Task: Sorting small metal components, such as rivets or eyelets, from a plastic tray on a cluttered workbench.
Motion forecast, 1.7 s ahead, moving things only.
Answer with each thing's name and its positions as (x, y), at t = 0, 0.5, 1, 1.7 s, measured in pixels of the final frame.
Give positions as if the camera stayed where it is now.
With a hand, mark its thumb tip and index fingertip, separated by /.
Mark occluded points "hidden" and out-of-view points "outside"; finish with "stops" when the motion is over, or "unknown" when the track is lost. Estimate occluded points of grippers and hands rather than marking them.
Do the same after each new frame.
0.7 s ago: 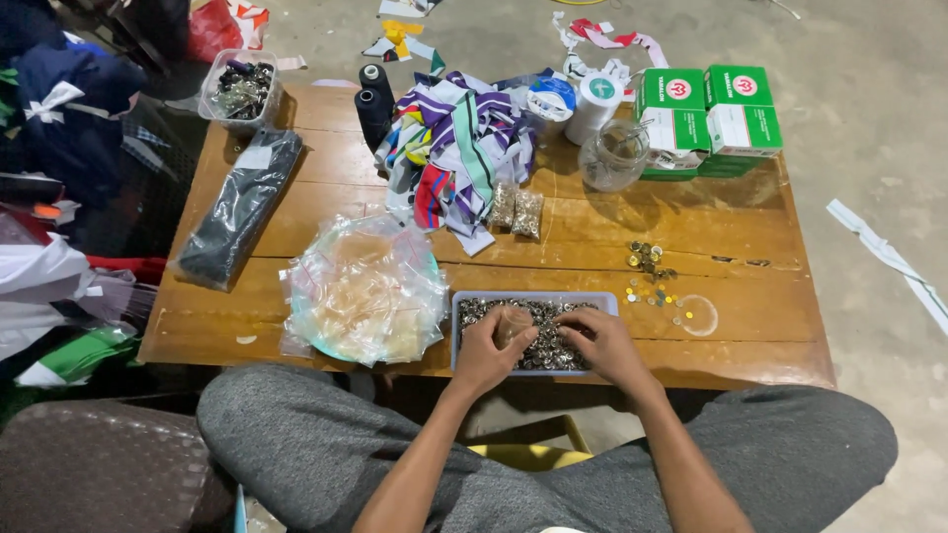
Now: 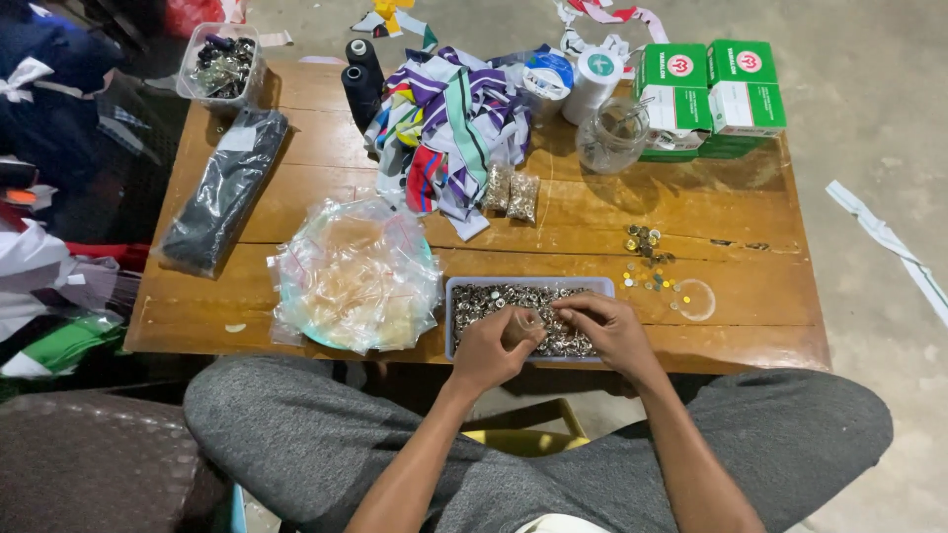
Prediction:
left hand: (543, 339)/(534, 322) (525, 315)/(522, 306) (533, 330)/(529, 312) (527, 322)/(529, 313)
right hand: (563, 314)/(553, 303) (544, 316)/(542, 306) (555, 306)/(549, 305) (550, 331)/(540, 321)

